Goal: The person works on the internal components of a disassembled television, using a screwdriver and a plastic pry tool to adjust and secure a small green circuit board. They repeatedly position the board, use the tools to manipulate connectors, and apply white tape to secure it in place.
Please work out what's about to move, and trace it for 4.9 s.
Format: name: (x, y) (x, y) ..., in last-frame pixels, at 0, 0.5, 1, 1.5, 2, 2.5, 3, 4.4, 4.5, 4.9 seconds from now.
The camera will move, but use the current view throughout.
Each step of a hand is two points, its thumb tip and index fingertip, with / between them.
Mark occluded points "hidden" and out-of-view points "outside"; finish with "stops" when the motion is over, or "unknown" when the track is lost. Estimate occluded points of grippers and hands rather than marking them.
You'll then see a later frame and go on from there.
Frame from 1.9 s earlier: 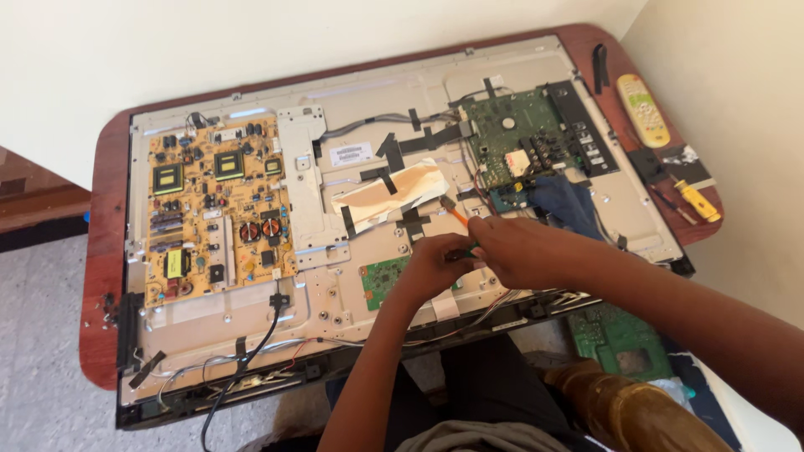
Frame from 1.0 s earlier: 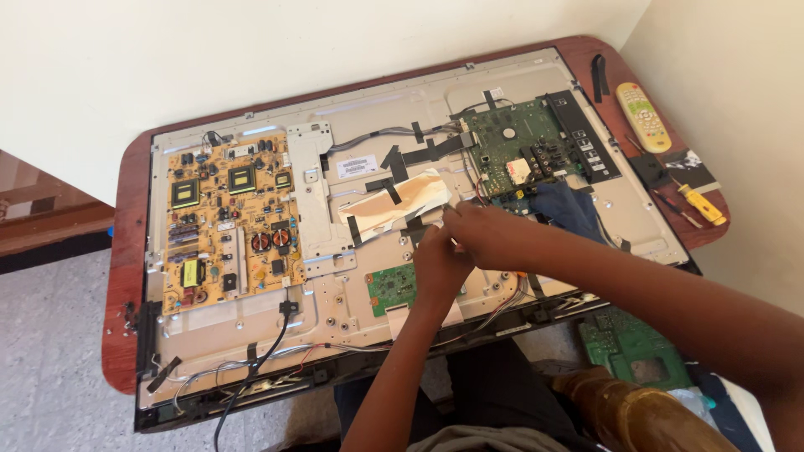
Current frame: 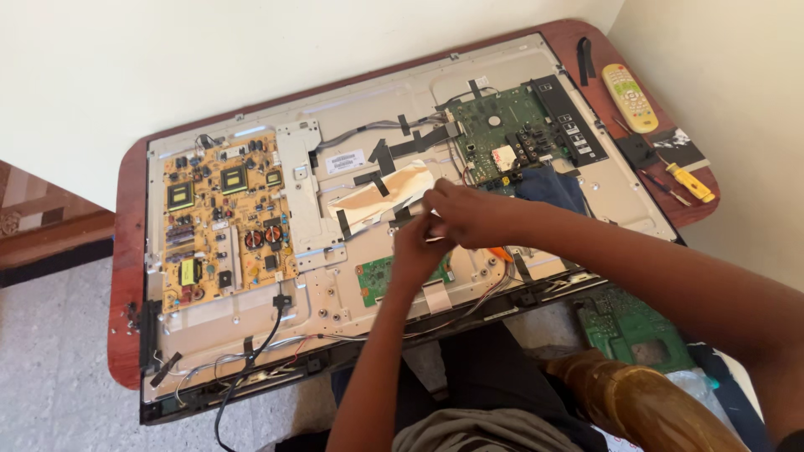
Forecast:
green-handled screwdriver: hidden (439, 235) (479, 264) (522, 271) (493, 285) stops
small clear-handled screwdriver: hidden hidden hidden hidden hidden (471, 265) (468, 255) (458, 248) (452, 250) hidden
left hand: (455, 238)/(447, 225) (452, 247)/(446, 232) (439, 270)/(442, 259) (430, 271)/(429, 265) (428, 273)/(426, 272) (431, 273)/(426, 258) (447, 272)/(445, 257) (434, 240)/(439, 223) (451, 247)/(456, 234) (462, 244)/(463, 232)
right hand: (445, 235)/(435, 212) (447, 247)/(425, 226) (501, 254)/(477, 250) (522, 293)/(516, 271) (499, 254)/(503, 247) (478, 261)/(478, 253) (475, 252)/(477, 247) (472, 240)/(464, 235) (473, 244)/(458, 239) (463, 238)/(458, 233)

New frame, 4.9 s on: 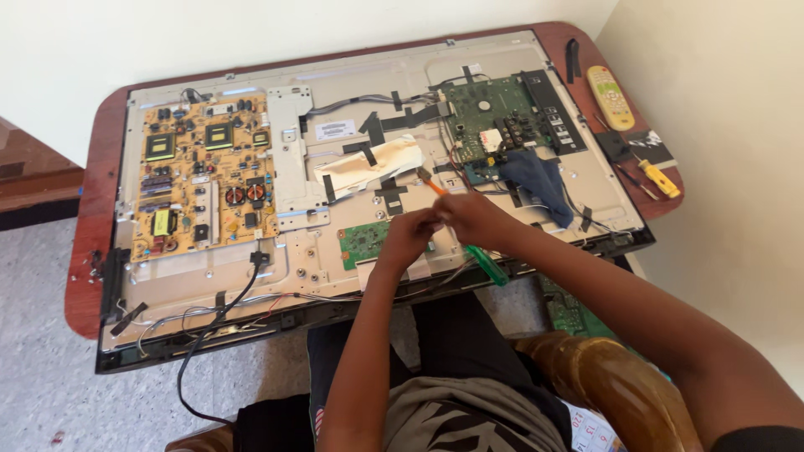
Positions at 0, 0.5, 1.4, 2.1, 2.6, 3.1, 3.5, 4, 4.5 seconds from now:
small clear-handled screwdriver: hidden hidden (353, 237) (344, 244) (343, 241) (323, 242) (332, 231) (330, 233) (343, 237)
left hand: (444, 223)/(445, 212) (435, 224)/(428, 214) (345, 270)/(332, 233) (356, 272)/(347, 234) (358, 247)/(353, 226) (352, 245)/(347, 242) (354, 243)/(349, 236) (350, 243)/(343, 238) (353, 244)/(350, 234)
right hand: (446, 216)/(441, 211) (423, 218)/(426, 210) (366, 230)/(369, 231) (369, 236)/(367, 234) (381, 233)/(370, 232) (333, 238)/(351, 235) (339, 228)/(346, 226) (340, 230)/(340, 227) (351, 237)/(335, 225)

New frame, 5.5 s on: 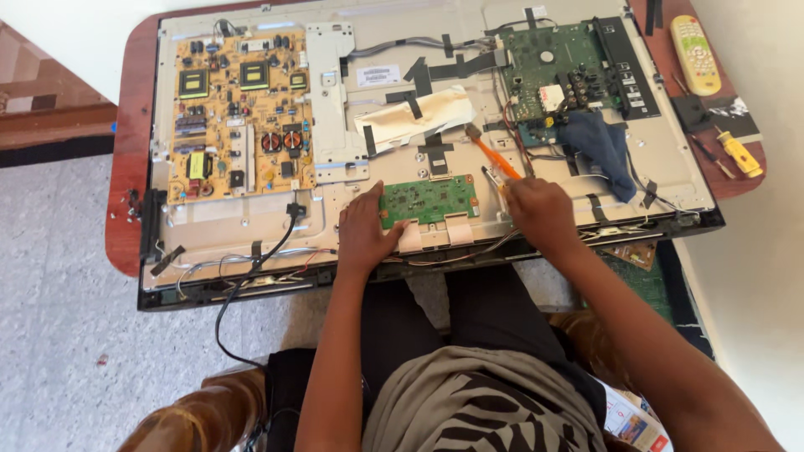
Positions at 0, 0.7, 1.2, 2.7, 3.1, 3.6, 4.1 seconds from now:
orange toothbrush: (499, 159) (502, 150) (467, 228) (437, 221) (444, 227) (438, 221) (422, 233)
right hand: (505, 190)/(507, 185) (509, 164)/(514, 156) (487, 268)/(476, 244) (468, 284)/(454, 244) (475, 277)/(455, 236) (472, 276)/(451, 238) (458, 282)/(438, 245)

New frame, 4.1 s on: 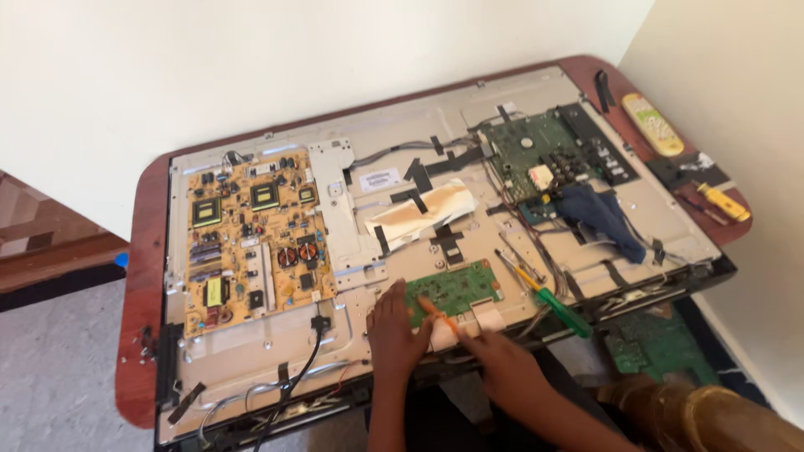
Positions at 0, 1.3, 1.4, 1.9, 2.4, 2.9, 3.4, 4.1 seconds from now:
orange toothbrush: (451, 325) (428, 320) (438, 351) (436, 318) (442, 335) (456, 301) (464, 302) (483, 288)
left hand: (431, 321)/(401, 281) (391, 324)/(393, 288) (391, 324)/(394, 288) (390, 325)/(394, 290) (387, 326)/(392, 292) (387, 320)/(390, 291) (384, 324)/(388, 292) (380, 325)/(384, 293)
right hand: (489, 366)/(460, 330) (444, 383)/(437, 346) (446, 388)/(439, 348) (451, 368)/(443, 330) (464, 368)/(454, 334) (473, 342)/(464, 312) (473, 337)/(460, 310) (515, 309)/(479, 291)

